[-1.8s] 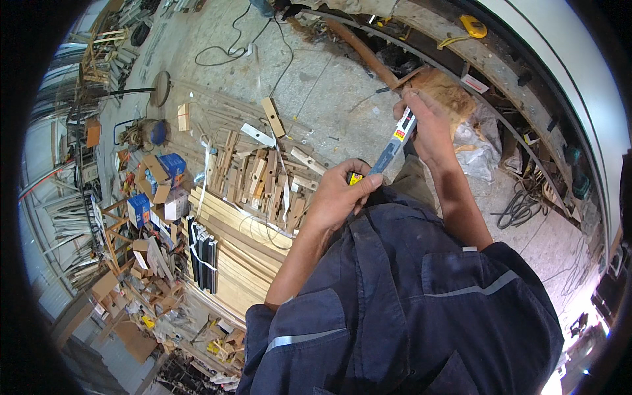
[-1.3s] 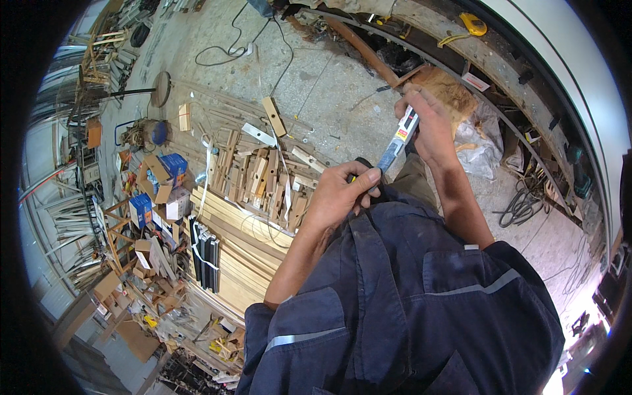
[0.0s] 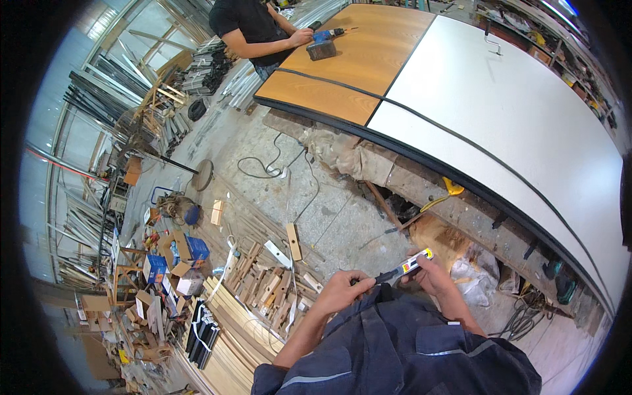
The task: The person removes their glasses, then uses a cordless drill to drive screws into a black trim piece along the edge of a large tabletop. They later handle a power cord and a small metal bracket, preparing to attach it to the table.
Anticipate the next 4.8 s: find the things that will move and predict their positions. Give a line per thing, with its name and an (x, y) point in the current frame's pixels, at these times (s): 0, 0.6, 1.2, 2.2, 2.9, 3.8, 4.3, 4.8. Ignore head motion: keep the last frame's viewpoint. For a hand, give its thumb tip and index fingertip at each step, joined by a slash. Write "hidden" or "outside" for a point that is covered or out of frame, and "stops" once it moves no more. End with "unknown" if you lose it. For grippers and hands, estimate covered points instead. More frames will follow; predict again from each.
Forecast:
clear plastic blade case with yellow label: (409, 265) (421, 227) (398, 163) (385, 135) (359, 143) (363, 135) (363, 129) (361, 121)
stack of dark snap-off blades: (391, 275) (410, 220) (396, 149) (390, 118) (367, 124) (373, 124) (378, 118) (373, 113)
small black and yellow knife end cap: hidden hidden (378, 136) hidden hidden hidden (363, 119) (358, 111)
left hand: (372, 280)/(369, 286) (404, 201)/(395, 209) (399, 136)/(391, 143) (389, 106)/(386, 117) (369, 116)/(373, 128) (377, 118)/(376, 126) (378, 115)/(378, 121) (376, 109)/(374, 116)
right hand: (415, 260)/(408, 254) (425, 243)/(416, 241) (395, 171)/(392, 172) (390, 126)/(382, 129) (366, 132)/(365, 142) (375, 109)/(383, 109) (385, 108)/(389, 111) (383, 107)/(389, 107)

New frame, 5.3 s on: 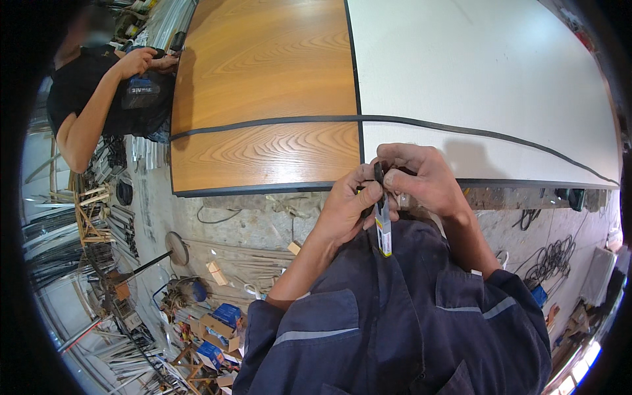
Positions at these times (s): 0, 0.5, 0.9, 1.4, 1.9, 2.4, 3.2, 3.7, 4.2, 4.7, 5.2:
clear plastic blade case with yellow label: (383, 223) (382, 211) (374, 196) (376, 196) (381, 155) (369, 146) stops
stack of dark snap-off blades: (379, 185) (382, 174) (361, 165) (345, 164) (334, 165) (359, 158) (364, 160) (327, 183) (328, 181) (334, 162) (331, 163)
small black and yellow knife end cap: hidden hidden hidden hidden (303, 169) (331, 168) (338, 170) (304, 201) (301, 183) (298, 166) (295, 149)
left hand: (378, 184)/(386, 180) (373, 169)/(383, 175) (348, 159)/(363, 166) (334, 149)/(347, 157) (321, 149)/(328, 152) (357, 152)/(355, 160) (360, 157)/(360, 165) (294, 176)/(308, 177) (302, 179)/(311, 181) (325, 171)/(319, 162) (307, 152)/(298, 143)
right hand: (389, 176)/(375, 163) (386, 164)/(381, 152) (379, 186)/(377, 176) (378, 209)/(379, 196) (387, 157)/(389, 131) (364, 178)/(366, 158) (372, 172)/(370, 167) (353, 168)/(347, 145) (379, 152)/(375, 139) (393, 160)/(388, 155) (416, 164)/(410, 160)

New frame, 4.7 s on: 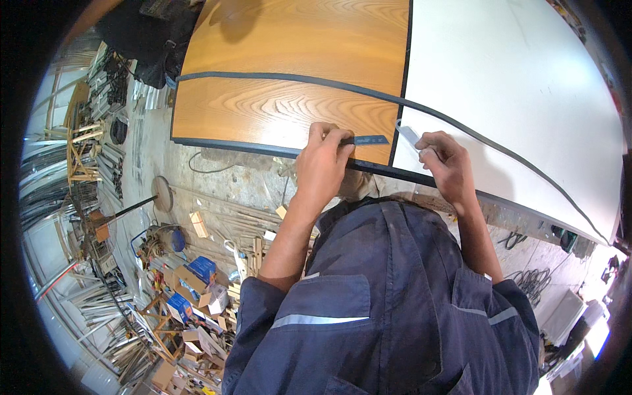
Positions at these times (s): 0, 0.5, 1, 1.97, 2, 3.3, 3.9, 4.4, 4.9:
stack of dark snap-off blades: (363, 140) (360, 140) (364, 140) (410, 168) (410, 169) (410, 177) (413, 174) stops
small black and yellow knife end cap: (325, 136) (325, 116) (317, 117) stops
left hand: (350, 147)/(346, 136) (337, 122)/(329, 110) (351, 146)/(345, 139) (400, 172)/(408, 173) (399, 172)/(408, 173) (399, 185)/(408, 180) (402, 184)/(411, 179) (404, 185)/(412, 176) (406, 186)/(411, 173)
right hand: (425, 154)/(421, 147) (445, 165)/(439, 158) (445, 168)/(440, 162) (414, 166)/(404, 149) (414, 166)/(404, 149) (415, 166)/(402, 155) (417, 164)/(404, 156) (418, 163)/(406, 152) (418, 162)/(405, 149)

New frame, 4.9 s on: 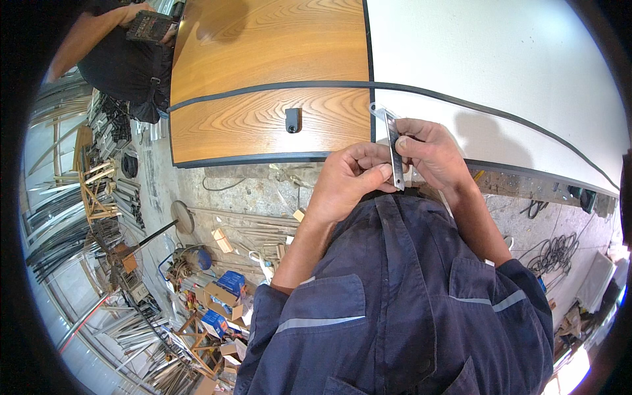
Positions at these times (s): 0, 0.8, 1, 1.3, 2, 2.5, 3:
clear plastic blade case with yellow label: (381, 114) (381, 114) (381, 114) (381, 114) (381, 114) (419, 129) (418, 123)
stack of dark snap-off blades: (395, 151) (387, 143) (391, 140) (392, 140) (429, 140) (445, 144) (462, 167)
single dark snap-off blade: hidden hidden hidden (388, 159) (373, 137) (401, 126) (399, 118)
left hand: (387, 169)/(392, 155) (388, 165)/(384, 151) (386, 163)/(382, 149) (384, 158)/(385, 148) (372, 153)/(369, 148) (381, 128)/(385, 114) (385, 131)/(381, 117)
right hand: (396, 143)/(384, 132) (394, 155)/(388, 136) (398, 152)/(392, 134) (401, 148)/(395, 131) (431, 138)/(424, 125) (447, 151)/(443, 134) (460, 176)/(455, 169)

